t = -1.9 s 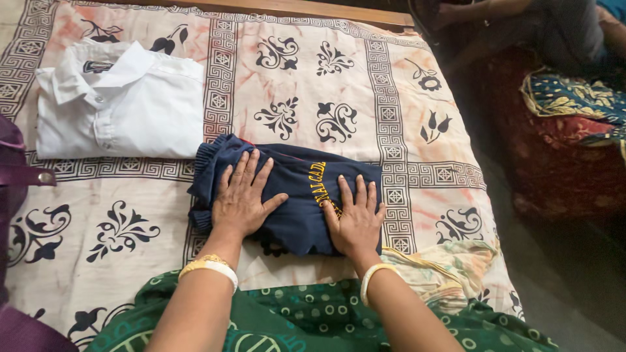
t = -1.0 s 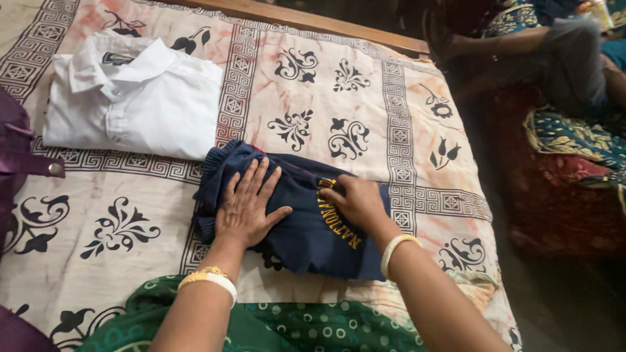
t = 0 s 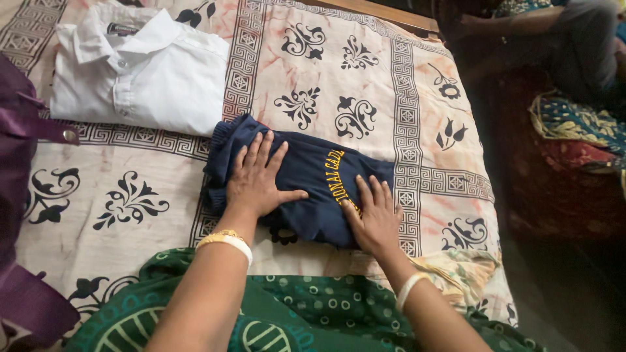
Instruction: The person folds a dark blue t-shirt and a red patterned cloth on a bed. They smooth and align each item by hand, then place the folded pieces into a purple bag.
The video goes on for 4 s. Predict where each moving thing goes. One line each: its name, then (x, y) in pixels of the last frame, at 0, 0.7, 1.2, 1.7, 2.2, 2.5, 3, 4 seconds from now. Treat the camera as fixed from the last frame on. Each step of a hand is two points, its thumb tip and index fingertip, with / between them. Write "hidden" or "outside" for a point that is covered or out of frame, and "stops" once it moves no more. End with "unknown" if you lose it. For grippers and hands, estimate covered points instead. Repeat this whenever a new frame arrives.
dark blue t-shirt: (300, 184) (298, 185) (299, 188) (293, 190) (329, 211) (335, 228) (317, 220) (291, 209)
left hand: (306, 195)/(282, 140) (346, 222)/(349, 184) (336, 232)/(331, 162) (338, 211)/(329, 173) (357, 235)/(348, 194) (354, 248)/(346, 214) (268, 172)/(299, 184) (302, 204)/(291, 172)
right hand: (344, 204)/(360, 177) (343, 205)/(367, 177) (341, 206)/(366, 179) (340, 210)/(378, 186) (387, 245)/(407, 224) (393, 262)/(415, 240) (266, 227)/(313, 189) (270, 244)/(281, 203)

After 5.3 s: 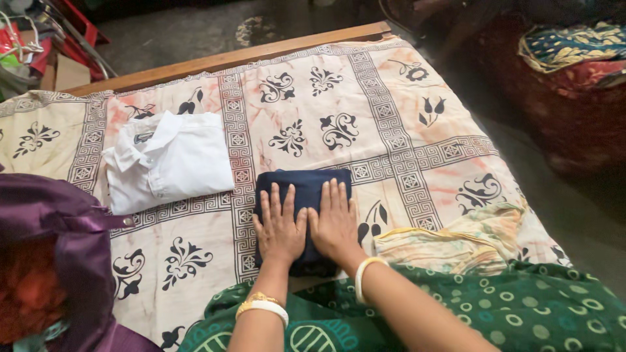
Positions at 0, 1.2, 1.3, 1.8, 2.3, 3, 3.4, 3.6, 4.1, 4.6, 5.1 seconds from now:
dark blue t-shirt: (304, 217) (299, 223) (300, 222) (250, 112) (251, 125) (251, 133) stops
red patterned cloth: (27, 290) (27, 290) (27, 290) (27, 290) (27, 290) (27, 290) (27, 290) (27, 290) (11, 261) (20, 256) outside
left hand: (305, 211)/(290, 186) (283, 229)/(272, 230) (286, 230)/(276, 226) (237, 119)/(214, 121) (249, 158)/(217, 141) (195, 321)/(183, 290) (43, 320)/(34, 310) (16, 299)/outside (69, 277)/(21, 269) (51, 269)/(46, 259) outside
right hand: (310, 210)/(329, 183) (312, 245)/(344, 216) (314, 244)/(341, 216) (274, 130)/(299, 110) (284, 149)/(305, 143) (366, 272)/(364, 256) (360, 278)/(361, 266) (361, 279)/(362, 268) (365, 282)/(365, 272) (368, 286)/(366, 275) (368, 289)/(368, 279)

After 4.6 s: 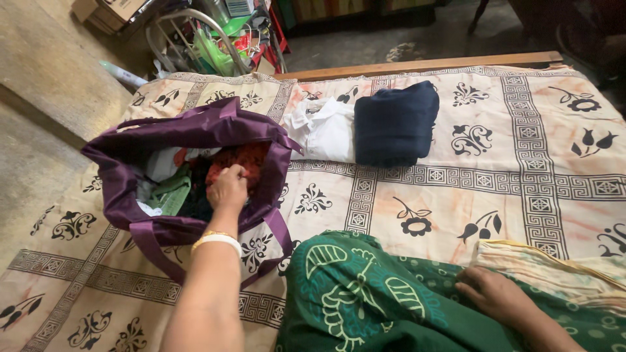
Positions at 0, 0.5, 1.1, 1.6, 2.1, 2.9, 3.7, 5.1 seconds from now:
red patterned cloth: (240, 163) (210, 157) (590, 208) (557, 271) (540, 289) (507, 265) (461, 191) (430, 213)
left hand: (243, 180)/(243, 173) (182, 113)/(177, 105) (589, 165)/(591, 148) (456, 311)/(442, 258) (451, 285)/(455, 262) (413, 251)/(410, 244) (331, 208)/(339, 209) (335, 212)/(321, 210)
right hand: (459, 288)/(459, 280) (460, 289)/(461, 283) (519, 247)/(485, 238) (526, 254)/(507, 241) (498, 277)/(485, 266) (502, 275)/(505, 265) (624, 214)/(617, 206) (568, 225)/(593, 203)

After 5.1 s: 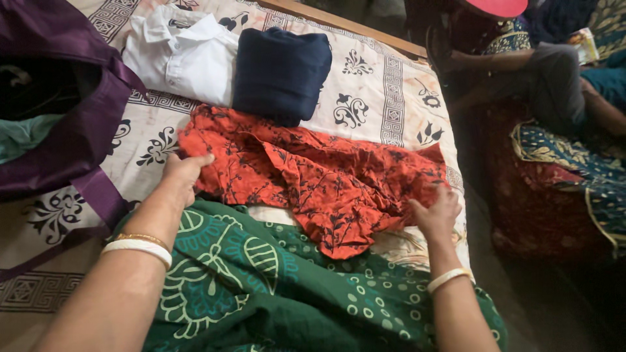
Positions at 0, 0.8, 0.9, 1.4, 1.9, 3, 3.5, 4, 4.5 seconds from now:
red patterned cloth: (313, 176) (316, 178) (316, 178) (319, 178) (320, 175) (318, 168) (319, 170) (324, 164) (328, 164)
left hand: (211, 157)/(193, 152) (206, 166)/(181, 150) (204, 166)/(181, 154) (198, 158)/(185, 151) (199, 158)/(188, 151) (211, 167)/(191, 154) (187, 154)/(173, 143) (212, 157)/(177, 143) (197, 153)/(182, 137)
right hand: (411, 202)/(430, 188) (424, 211)/(424, 198) (431, 207)/(434, 195) (385, 220)/(400, 197) (347, 257)/(344, 240) (391, 206)/(418, 194) (416, 206)/(423, 203) (402, 210)/(438, 197) (440, 200)/(444, 199)

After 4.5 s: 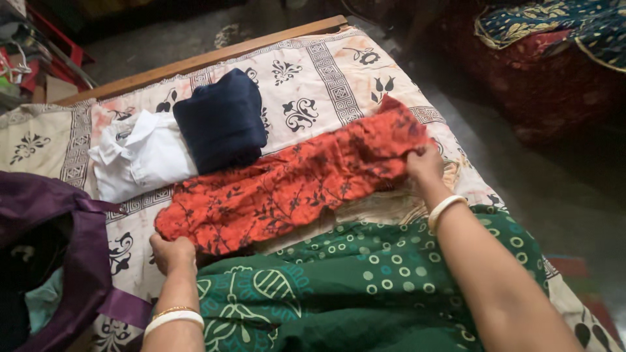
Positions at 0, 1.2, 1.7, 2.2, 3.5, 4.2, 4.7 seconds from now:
red patterned cloth: (293, 184) (297, 185) (302, 185) (310, 179) (310, 177) (303, 181) (290, 183)
left hand: (181, 241)/(161, 235) (290, 228)/(254, 206) (291, 228)/(255, 205) (290, 225)/(253, 203) (289, 223)/(255, 201) (286, 228)/(254, 209) (286, 223)/(252, 200)
right hand: (411, 154)/(415, 150) (349, 162)/(357, 160) (354, 132)/(357, 120) (262, 177)/(266, 162) (237, 179)/(233, 172) (234, 194)/(222, 178) (284, 175)/(283, 151)

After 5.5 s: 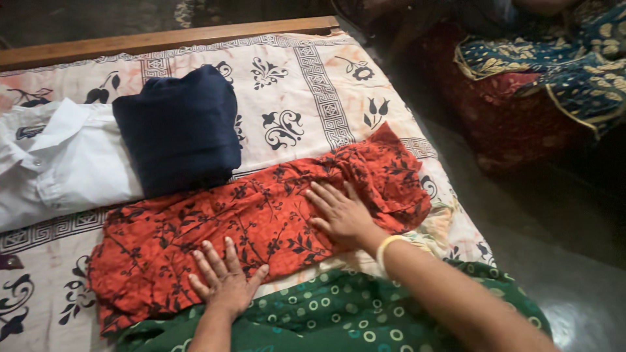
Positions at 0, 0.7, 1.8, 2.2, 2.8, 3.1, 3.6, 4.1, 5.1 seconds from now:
right hand: (311, 221)/(307, 190) (385, 158)/(386, 160) (398, 146)/(392, 140) (382, 179)/(390, 141) (392, 140)/(405, 139) (394, 133)/(406, 129) (364, 169)/(370, 160) (363, 171)/(369, 159) (415, 196)/(416, 175)

